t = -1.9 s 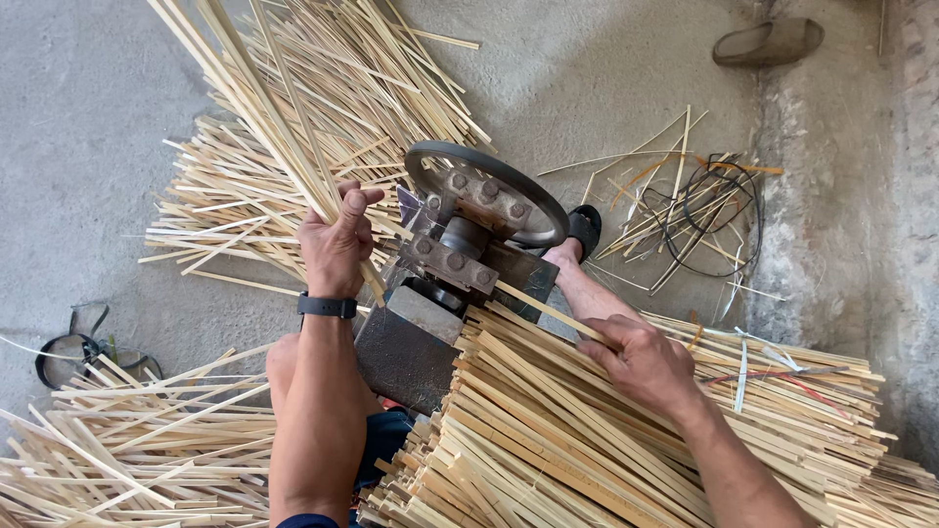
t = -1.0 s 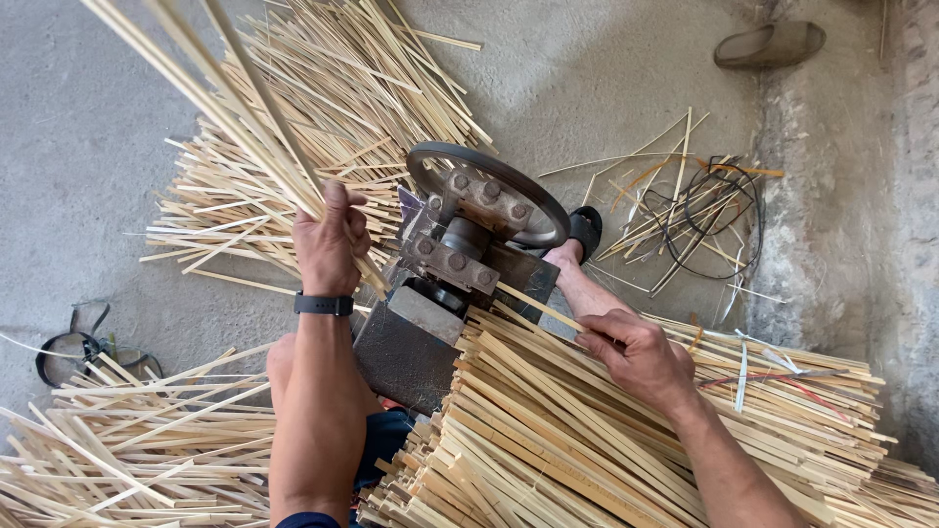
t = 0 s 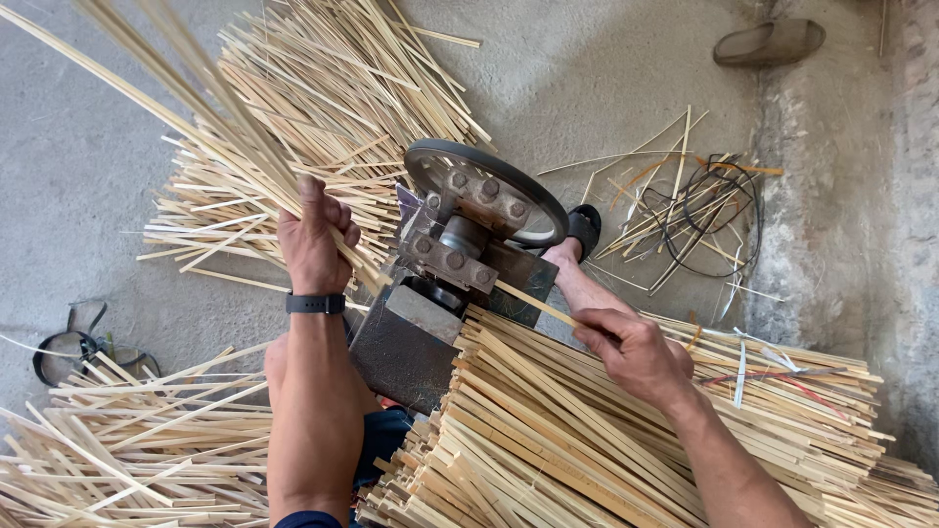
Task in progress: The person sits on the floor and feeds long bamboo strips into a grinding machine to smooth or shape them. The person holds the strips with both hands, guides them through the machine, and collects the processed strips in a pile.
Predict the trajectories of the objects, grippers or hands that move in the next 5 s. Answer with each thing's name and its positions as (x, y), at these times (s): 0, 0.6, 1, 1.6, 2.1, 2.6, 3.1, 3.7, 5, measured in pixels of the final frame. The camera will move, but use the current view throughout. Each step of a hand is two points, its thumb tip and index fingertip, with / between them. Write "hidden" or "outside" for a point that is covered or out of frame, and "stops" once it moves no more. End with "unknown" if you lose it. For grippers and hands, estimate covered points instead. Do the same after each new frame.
bundle of bamboo strips: (242, 147) (274, 131) (229, 149) (281, 134) (259, 125) (243, 127) (273, 135) (254, 149) (257, 151)
bamboo strip: (550, 311) (201, 117) hidden hidden hidden hidden hidden hidden hidden
bamboo strip: hidden hidden (609, 333) (281, 148) hidden hidden hidden hidden hidden
bamboo strip: hidden hidden hidden hidden hidden (569, 319) (229, 125) hidden hidden
left hand: (306, 181)/(323, 193) (334, 175)/(344, 184) (301, 178)/(317, 190) (344, 178)/(346, 180) (333, 167)/(342, 175) (304, 169)/(308, 182) (327, 174)/(333, 172) (315, 186)/(319, 180) (321, 175)/(324, 175)
right hand: (583, 342)/(580, 328) (620, 364)/(618, 360) (635, 353)/(627, 344) (612, 376)/(613, 369) (636, 355)/(629, 347) (593, 345)/(593, 327) (616, 380)/(613, 364) (638, 359)/(631, 347) (675, 388)/(674, 373)

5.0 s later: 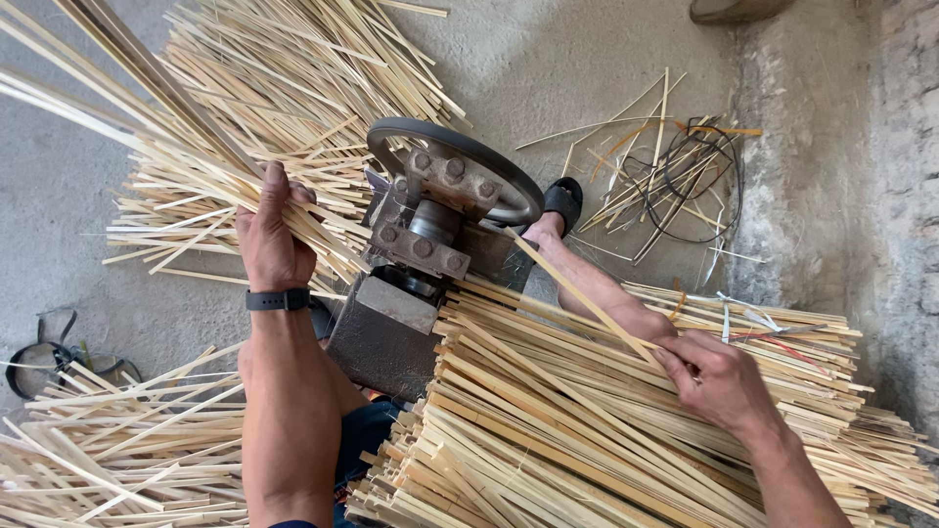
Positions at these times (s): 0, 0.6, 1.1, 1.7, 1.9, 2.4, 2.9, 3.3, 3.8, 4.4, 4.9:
bundle of bamboo strips: (198, 147) (199, 134) (241, 136) (194, 139) (150, 149) (231, 136) (149, 143) (225, 134) (184, 137) (225, 126) (182, 136)
bamboo strip: (631, 340) (703, 359) (556, 302) hidden hidden hidden hidden hidden hidden hidden hidden
bamboo strip: hidden hidden hidden (627, 314) (576, 306) (208, 150) hidden hidden hidden hidden hidden
bamboo strip: hidden hidden hidden hidden hidden hidden (603, 316) (520, 289) hidden hidden hidden
bamboo strip: hidden hidden hidden hidden hidden hidden hidden hidden (606, 328) (305, 188) hidden
left hand: (272, 168)/(276, 168) (273, 170)/(274, 160) (320, 186)/(307, 170) (268, 169)/(279, 168) (244, 167)/(260, 178) (305, 175)/(298, 161) (240, 169)/(248, 166) (310, 185)/(296, 166) (257, 168)/(261, 163) (308, 182)/(292, 162) (265, 175)/(262, 160)
right hand: (656, 361)/(655, 346) (713, 379)/(716, 365) (610, 339)/(602, 329) (657, 341)/(651, 327) (614, 332)/(609, 321) (609, 356)/(609, 347) (627, 337)/(625, 319) (576, 339)/(578, 315) (637, 351)/(635, 341) (592, 354)/(593, 344) (618, 333)/(611, 323)

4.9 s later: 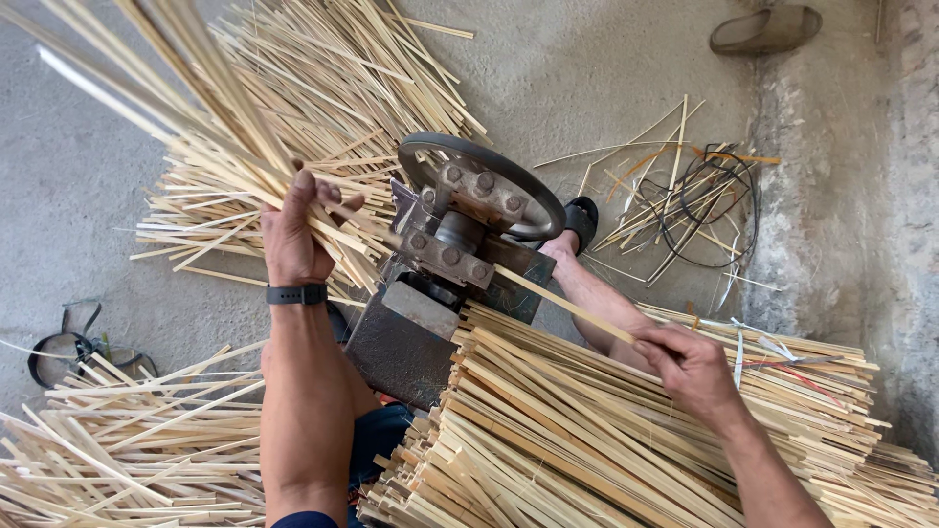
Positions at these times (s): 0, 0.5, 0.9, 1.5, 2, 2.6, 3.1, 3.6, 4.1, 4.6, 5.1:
bundle of bamboo strips: (235, 139) (264, 133) (233, 133) (250, 132) (217, 135) (262, 133) (212, 137) (260, 122) (257, 121) (197, 127) (267, 130)
bamboo strip: (580, 312) (346, 196) hidden hidden hidden hidden hidden hidden hidden hidden hidden
bamboo strip: hidden hidden (584, 317) (282, 157) hidden hidden hidden hidden hidden hidden hidden
bamboo strip: hidden hidden hidden hidden (610, 325) (230, 131) hidden hidden hidden hidden hidden
bamboo strip: hidden hidden hidden hidden hidden hidden (641, 344) (583, 318) (356, 206) hidden hidden
bamboo strip: hidden hidden hidden hidden hidden hidden hidden hidden hidden (629, 354) (549, 303)
left hand: (307, 178)/(304, 165) (344, 195)/(321, 164) (298, 178)/(308, 175) (343, 193)/(335, 172) (301, 183)/(303, 174) (349, 193)/(345, 179) (303, 183)/(306, 183) (354, 207)/(327, 170) (347, 196)/(325, 166) (303, 186)/(287, 158) (358, 202)/(340, 177)
right hand: (637, 350)/(630, 340) (618, 365)/(617, 357) (646, 350)/(642, 339) (624, 374)/(624, 366) (647, 350)/(644, 338) (637, 366)/(632, 357) (667, 365)/(664, 349) (625, 352)/(626, 332) (613, 374)/(617, 366) (640, 373)/(638, 359) (600, 367)/(604, 345)

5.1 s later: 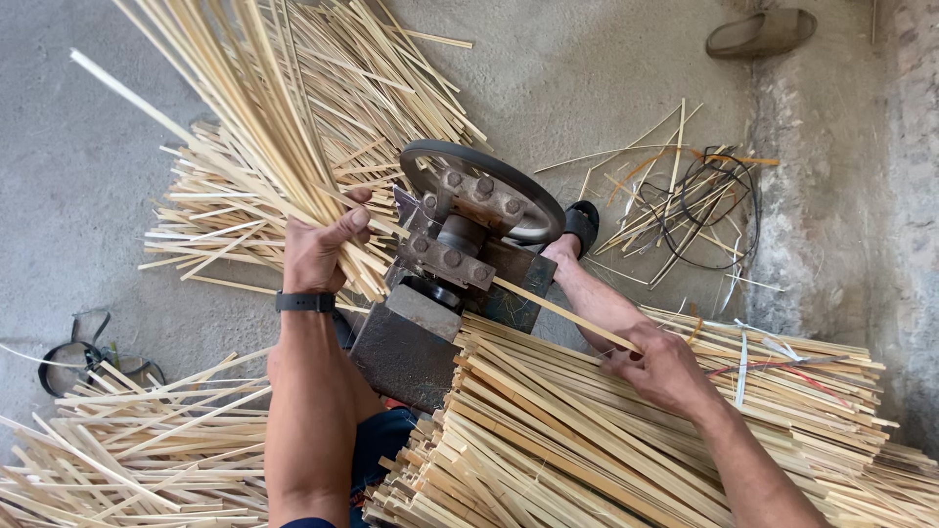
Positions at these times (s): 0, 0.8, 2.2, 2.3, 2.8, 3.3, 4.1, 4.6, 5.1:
bundle of bamboo strips: (271, 139) (226, 138) (161, 112) (126, 165) (268, 128) (211, 137) (271, 128) (239, 127) (261, 134)
bamboo strip: hidden hidden (571, 316) (568, 316) (283, 169) hidden hidden hidden hidden
dark bamboo strip: hidden hidden hidden hidden hidden hidden (576, 311) (193, 142) hidden
bamboo strip: hidden hidden hidden hidden hidden hidden hidden (634, 332) (517, 289)
left hand: (360, 207)/(343, 184) (322, 196)/(306, 172) (264, 150)/(281, 159) (232, 173)/(240, 175) (351, 193)/(351, 186) (293, 183)/(297, 180) (366, 215)/(355, 193) (323, 188)/(328, 188) (355, 202)/(344, 183)
right hand: (601, 368)/(605, 346) (646, 340)/(645, 334) (629, 352)/(625, 339) (614, 344)/(610, 330) (625, 373)/(623, 363) (650, 373)/(650, 360) (619, 356)/(616, 331) (669, 357)/(666, 344) (626, 376)/(628, 366)

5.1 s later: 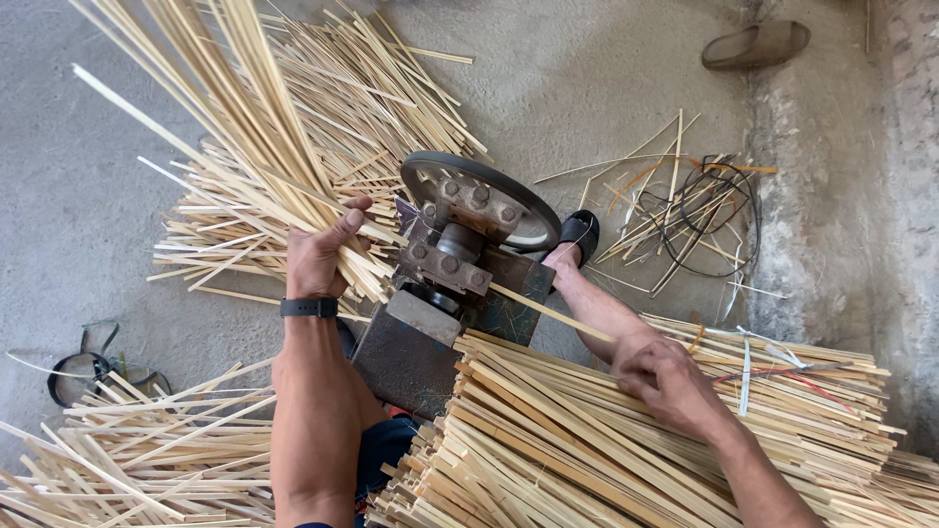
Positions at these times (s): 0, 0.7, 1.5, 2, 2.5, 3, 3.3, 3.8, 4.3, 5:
bundle of bamboo strips: (264, 147) (214, 147) (239, 141) (255, 145) (262, 145) (229, 144) (268, 140) (264, 149) (178, 187) hidden
bamboo strip: hidden (632, 334) (196, 151) hidden hidden hidden hidden hidden hidden hidden
bamboo strip: hidden hidden (646, 371) (585, 328) (203, 141) hidden hidden hidden hidden hidden
bamboo strip: hidden hidden hidden hidden hidden (644, 361) (615, 345) (559, 321) hidden hidden
left hand: (355, 211)/(344, 193) (308, 197)/(304, 193) (319, 198)/(320, 190) (337, 209)/(328, 193) (338, 206)/(340, 200) (315, 203)/(313, 194) (351, 219)/(341, 208) (354, 225)/(338, 198) (258, 236)/(256, 227) (117, 479)/outside
right hand: (623, 383)/(626, 374) (671, 367)/(669, 353) (667, 386)/(661, 372) (622, 365)/(622, 339) (645, 388)/(641, 379) (673, 377)/(665, 363) (667, 370)/(658, 355) (622, 373)/(622, 351) (589, 403)/(592, 390) (612, 396)/(609, 388)

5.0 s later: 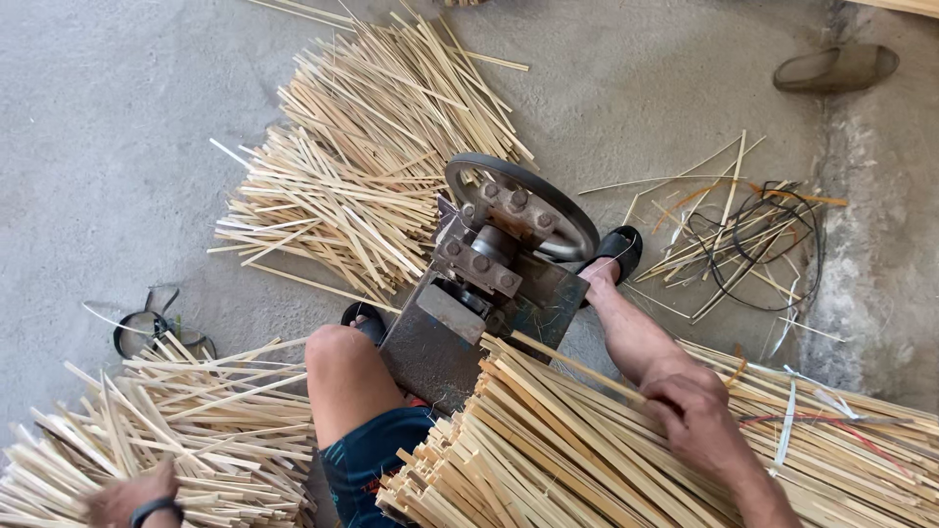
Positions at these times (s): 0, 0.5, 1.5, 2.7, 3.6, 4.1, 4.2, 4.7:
small bunch of bamboo strips: hidden hidden hidden (342, 124) (330, 145) (348, 138) (347, 140) (293, 138)
bamboo strip: (624, 390) (629, 351) (250, 116) hidden hidden hidden hidden hidden
bamboo strip: hidden hidden (647, 380) (280, 121) hidden hidden hidden hidden
bamboo strip: hidden hidden hidden hidden (676, 363) (411, 210) (349, 170) hidden
bamboo strip: hidden hidden hidden hidden hidden hidden (635, 389) (615, 338)
left hand: (179, 426)/(74, 460) (405, 211)/(392, 193) (366, 185)/(382, 178) (377, 182)/(398, 187) (381, 185)/(393, 189) (388, 184)/(406, 194) (381, 183)/(402, 193) (335, 184)/(358, 194)
right hand: (646, 406)/(644, 398) (654, 369)/(649, 355) (663, 401)/(660, 398) (646, 403)/(638, 393) (705, 396)/(706, 381) (639, 388)/(641, 378) (651, 396)/(649, 384) (618, 361)/(619, 338)

